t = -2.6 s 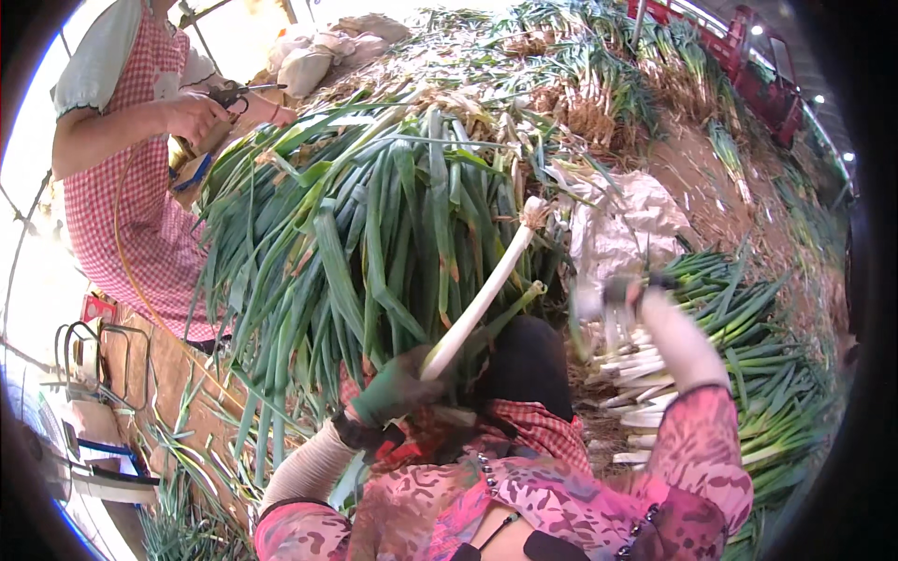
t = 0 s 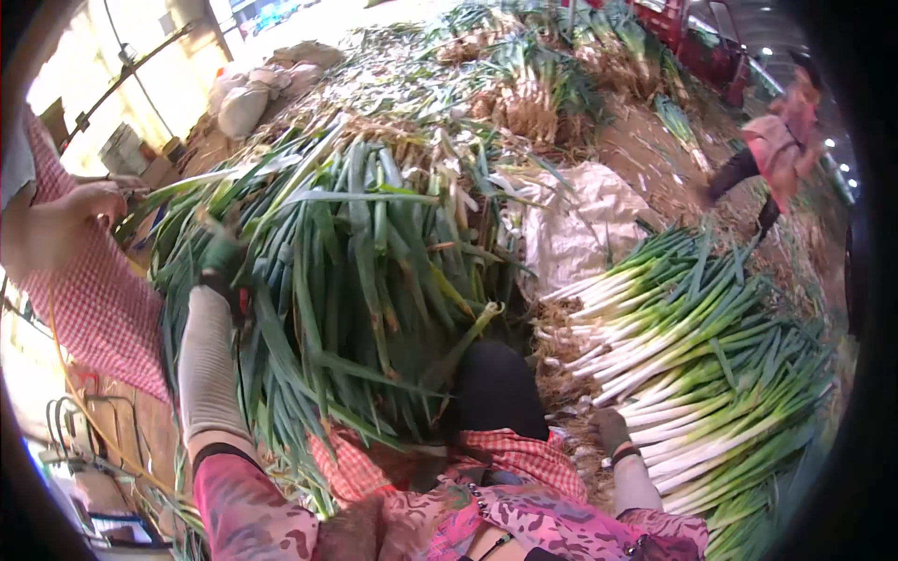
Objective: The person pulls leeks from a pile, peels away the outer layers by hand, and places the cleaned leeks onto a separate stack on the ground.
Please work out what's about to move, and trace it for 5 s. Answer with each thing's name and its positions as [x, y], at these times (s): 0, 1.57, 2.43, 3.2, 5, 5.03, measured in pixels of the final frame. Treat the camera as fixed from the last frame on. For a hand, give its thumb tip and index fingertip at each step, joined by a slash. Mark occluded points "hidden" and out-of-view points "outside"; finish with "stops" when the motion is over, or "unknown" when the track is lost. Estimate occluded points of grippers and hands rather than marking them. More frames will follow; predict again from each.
leek with white stalk: [274, 196] [430, 387] [416, 378] [425, 368] [665, 346] [650, 338]
left hand: [242, 234]/[234, 218] [379, 477]/[360, 444] [371, 467]/[353, 432] [383, 442]/[355, 402] [266, 376]/[272, 357] [238, 375]/[248, 354]
right hand: [591, 419]/[592, 421] [563, 239]/[548, 243] [575, 398]/[575, 387] [491, 294]/[485, 279] [604, 373]/[605, 373] [594, 375]/[598, 371]

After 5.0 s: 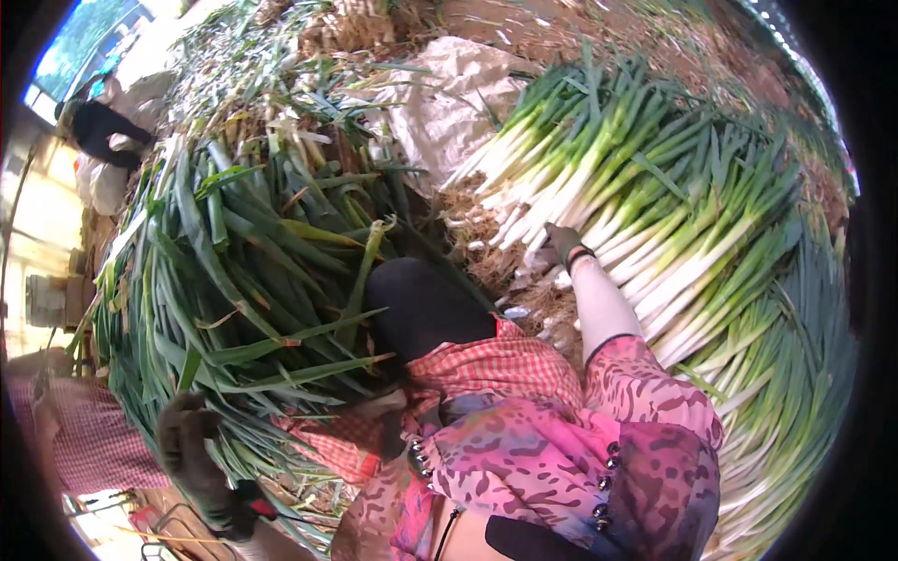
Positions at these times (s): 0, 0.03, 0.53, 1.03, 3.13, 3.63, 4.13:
leek with white stalk: [586, 180] [566, 178] hidden hidden hidden hidden hidden
leek with white stalk: hidden hidden [140, 306] [152, 282] [327, 362] [366, 355] [573, 58]
left hand: [192, 425]/[189, 405] [169, 439]/[168, 416] [131, 310]/[119, 308] [162, 318]/[149, 317] [378, 396]/[368, 386] [371, 407]/[361, 393] [291, 397]/[268, 375]
right hand: [537, 231]/[539, 231] [528, 238]/[530, 231] [546, 261]/[544, 262] [541, 272]/[541, 272] [364, 71]/[368, 72] [391, 334]/[376, 321] [661, 130]/[657, 126]

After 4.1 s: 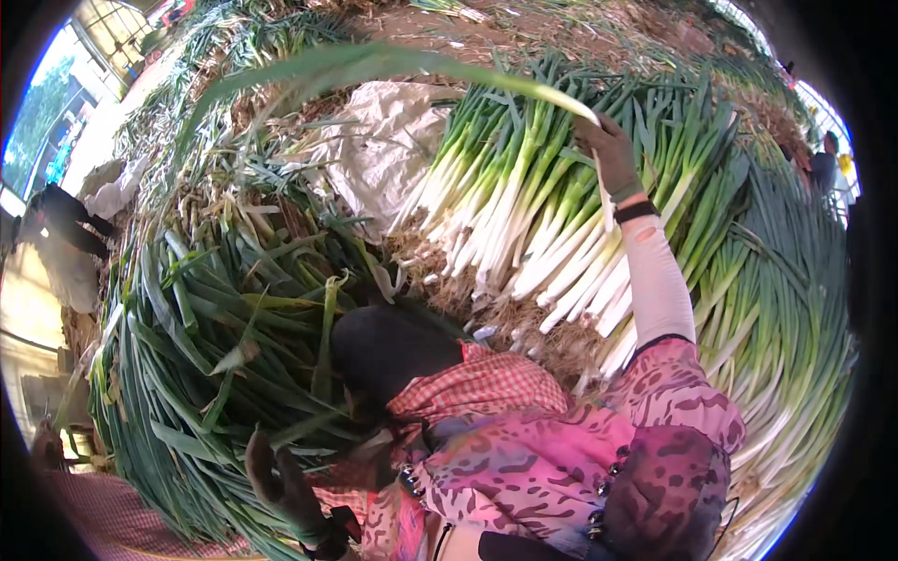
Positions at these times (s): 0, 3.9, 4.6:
right hand: [578, 123]/[575, 120] [194, 176]/[163, 161] [340, 350]/[325, 332]

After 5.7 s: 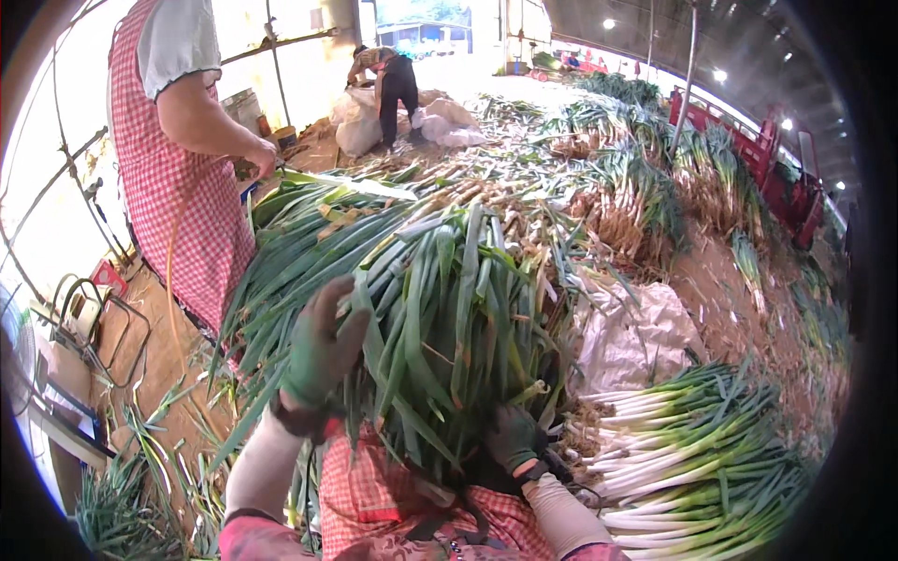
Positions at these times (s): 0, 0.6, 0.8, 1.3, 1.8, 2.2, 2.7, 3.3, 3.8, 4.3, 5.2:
leek with white stalk: hidden hidden hidden hidden [366, 252] [354, 250] [328, 281] [361, 441] [378, 431] [400, 445] [425, 432]
left hand: [367, 317]/[353, 287] [344, 278]/[347, 269] [330, 311]/[316, 301] [317, 316]/[305, 308] [355, 281]/[343, 271] [323, 285]/[312, 268] [286, 332]/[268, 318] [358, 538]/[333, 505] [367, 500]/[370, 489] [359, 525]/[366, 510] [386, 486]/[387, 470]
right hand: [486, 424]/[495, 409] [486, 427]/[491, 410] [484, 425]/[490, 409] [487, 423]/[490, 409] [485, 421]/[490, 409] [489, 422]/[493, 411] [492, 417]/[494, 407] [370, 408]/[360, 398] [510, 345]/[508, 318] [510, 347]/[506, 306] [591, 231]/[588, 201]

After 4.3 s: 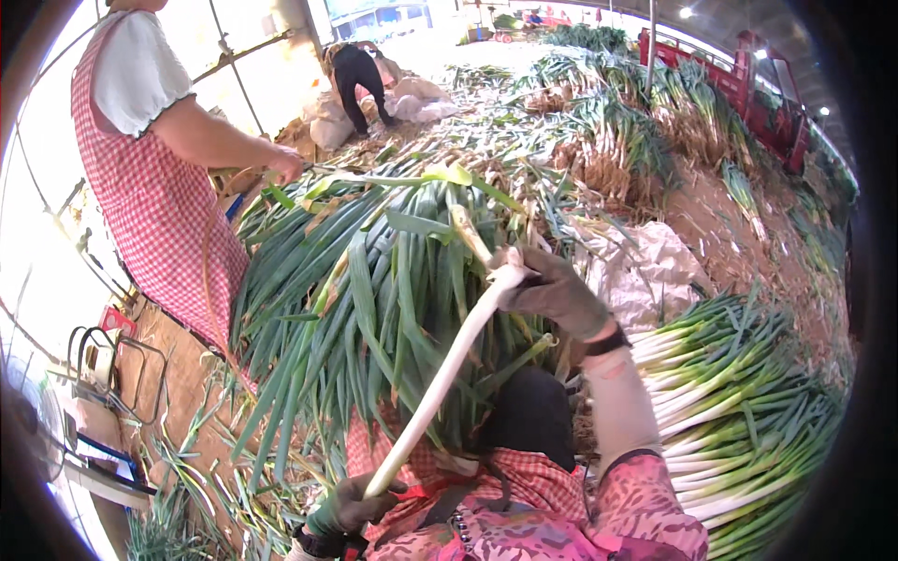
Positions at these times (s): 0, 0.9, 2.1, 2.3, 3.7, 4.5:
leek with white stalk: [421, 414] [447, 400] [830, 299] [774, 384] hidden hidden
leek with white stalk: hidden hidden hidden hidden [345, 228] [491, 418]
left hand: [393, 502]/[398, 487] [416, 459]/[415, 443] [388, 406]/[389, 380] [410, 408]/[413, 384] [315, 273]/[312, 258] [437, 485]/[439, 454]
right hand: [516, 300]/[506, 260] [584, 177]/[576, 147] [805, 375]/[803, 379] [743, 425]/[748, 425] [635, 457]/[635, 457] [611, 268]/[583, 267]

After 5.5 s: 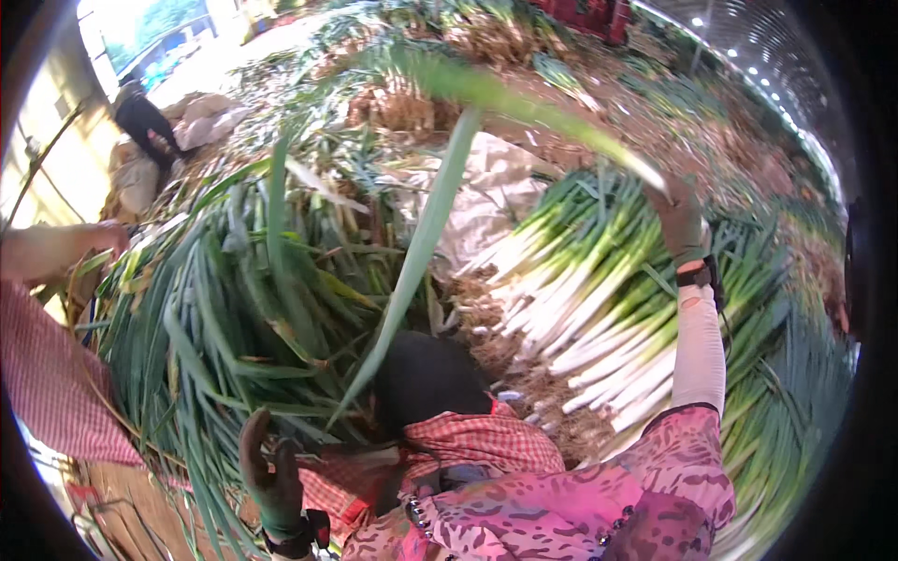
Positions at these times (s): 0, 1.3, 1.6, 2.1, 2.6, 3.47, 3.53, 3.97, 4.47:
leek with white stalk: [547, 115] [638, 272] hidden hidden hidden hidden hidden hidden hidden
bunch of unpeeled leeks: [267, 273] [267, 273] [267, 273] [267, 273] [267, 273] [239, 257] [252, 238] [241, 277] [221, 286]
long pale green leek leaf: [274, 164] [274, 164] [274, 164] [274, 164] [274, 164] [274, 164] [274, 164] [274, 164] [242, 226]
left hand: [286, 447]/[263, 418] [194, 366]/[172, 341] [226, 367]/[196, 348] [225, 368]/[197, 349] [229, 301]/[182, 270] [238, 322]/[200, 282] [234, 324]/[198, 284] [220, 427]/[180, 386] [220, 413]/[181, 371]
right hand: [650, 191]/[652, 179] [578, 332]/[582, 329] [561, 348]/[570, 343] [561, 342]/[567, 343] [448, 310]/[445, 294] [274, 339]/[266, 324] [267, 332]/[260, 319] [264, 439]/[256, 428] [265, 228]/[261, 214]

